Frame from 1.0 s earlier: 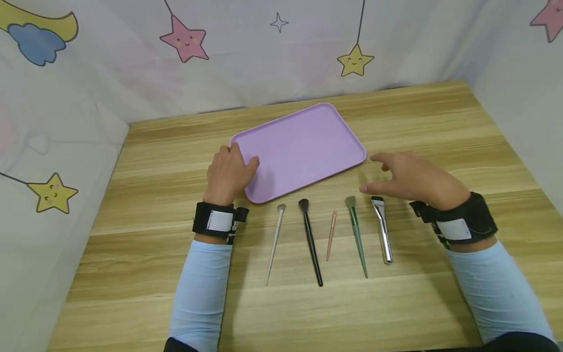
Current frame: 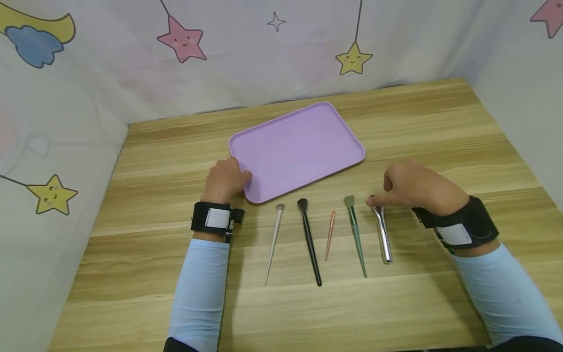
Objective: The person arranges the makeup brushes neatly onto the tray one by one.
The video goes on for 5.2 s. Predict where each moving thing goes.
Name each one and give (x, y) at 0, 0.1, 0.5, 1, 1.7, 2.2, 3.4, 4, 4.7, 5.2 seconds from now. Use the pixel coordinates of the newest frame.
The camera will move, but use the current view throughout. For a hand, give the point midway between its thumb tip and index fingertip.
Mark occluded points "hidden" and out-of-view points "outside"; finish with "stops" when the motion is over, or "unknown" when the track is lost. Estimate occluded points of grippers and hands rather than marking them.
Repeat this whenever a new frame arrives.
purple tray: (296, 151) (296, 151) (298, 151) (299, 150) (305, 151) stops
flat silver makeup brush: (383, 229) (383, 229) (383, 229) (383, 229) (381, 229) (380, 229) (371, 180) (366, 165) (362, 157) (361, 154)
left hand: (238, 177) (238, 177) (236, 172) (236, 169) (240, 162) (241, 159) (245, 161) stops
right hand: (371, 200) (372, 203) (371, 209) (373, 218) (375, 219) (373, 223) (364, 181) (358, 165) (355, 157) (353, 154)

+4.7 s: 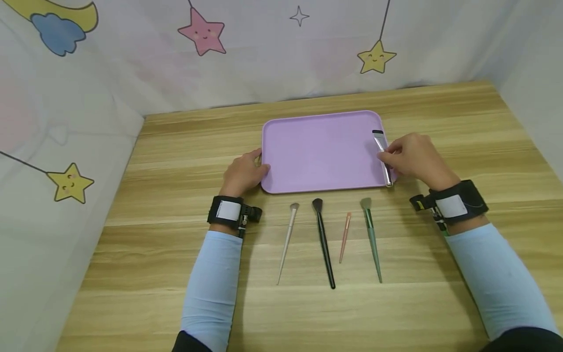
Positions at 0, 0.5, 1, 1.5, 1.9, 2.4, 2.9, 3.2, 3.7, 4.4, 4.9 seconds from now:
right hand: (375, 158) (373, 155) (372, 158) (373, 160) (374, 159) (376, 169) (373, 174) (371, 179) (370, 185) (373, 198) (370, 211)

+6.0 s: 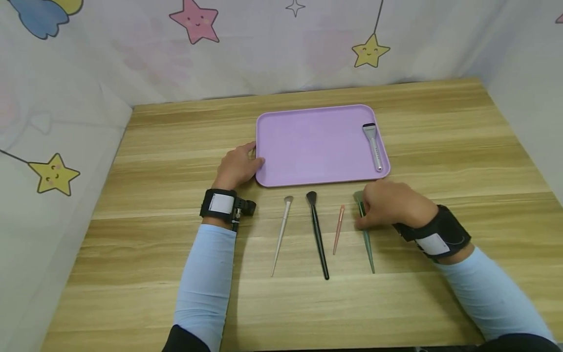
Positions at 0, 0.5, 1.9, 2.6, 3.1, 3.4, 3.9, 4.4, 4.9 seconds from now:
green makeup brush: (366, 231) (366, 221) (360, 175) (360, 165) (358, 162) (356, 159) (351, 156) (353, 153) (352, 151)
right hand: (360, 221) (362, 217) (352, 172) (350, 161) (348, 157) (346, 156) (342, 152) stops

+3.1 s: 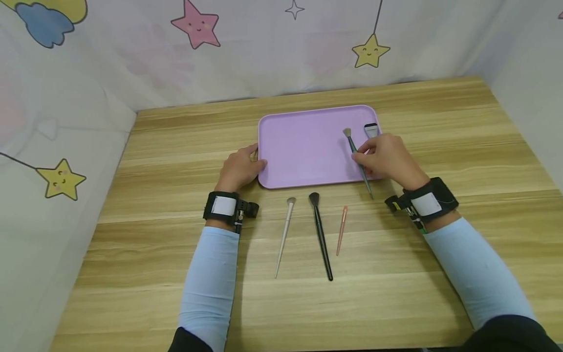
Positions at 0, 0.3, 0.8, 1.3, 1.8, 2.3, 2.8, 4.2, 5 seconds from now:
green makeup brush: (359, 162) (357, 160) (352, 157) (354, 153) (353, 152) (351, 151) stops
right hand: (349, 158) (347, 156) (343, 153) (345, 151) (344, 150) (349, 164) (349, 166) (349, 162) (345, 174)

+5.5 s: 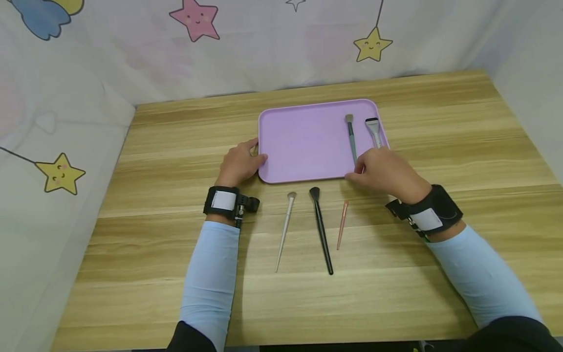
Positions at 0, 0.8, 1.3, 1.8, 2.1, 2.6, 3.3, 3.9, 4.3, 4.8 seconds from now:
small pink makeup brush: (342, 226) (342, 226) (342, 226) (342, 226) (342, 226) (341, 227) (344, 213) (338, 196) (337, 185) (335, 179)
right hand: (347, 180) (345, 195) (345, 206) (345, 213) (343, 217) (340, 223) (347, 215) (337, 200) (331, 190) (331, 183)

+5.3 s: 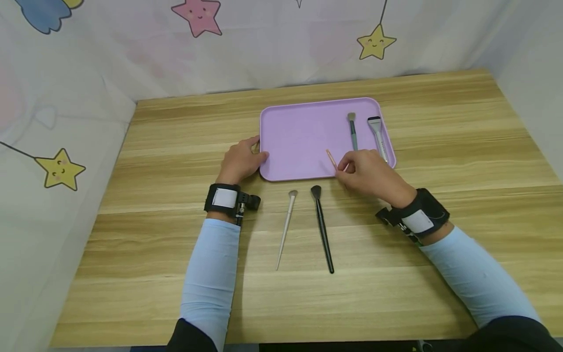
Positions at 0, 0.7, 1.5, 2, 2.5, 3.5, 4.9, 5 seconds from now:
small pink makeup brush: (338, 170) (339, 164) (340, 160) (338, 154) (336, 153) (332, 154) stops
right hand: (333, 173) (332, 164) (333, 160) (332, 157) (330, 154) (329, 156) (320, 175) (319, 176)

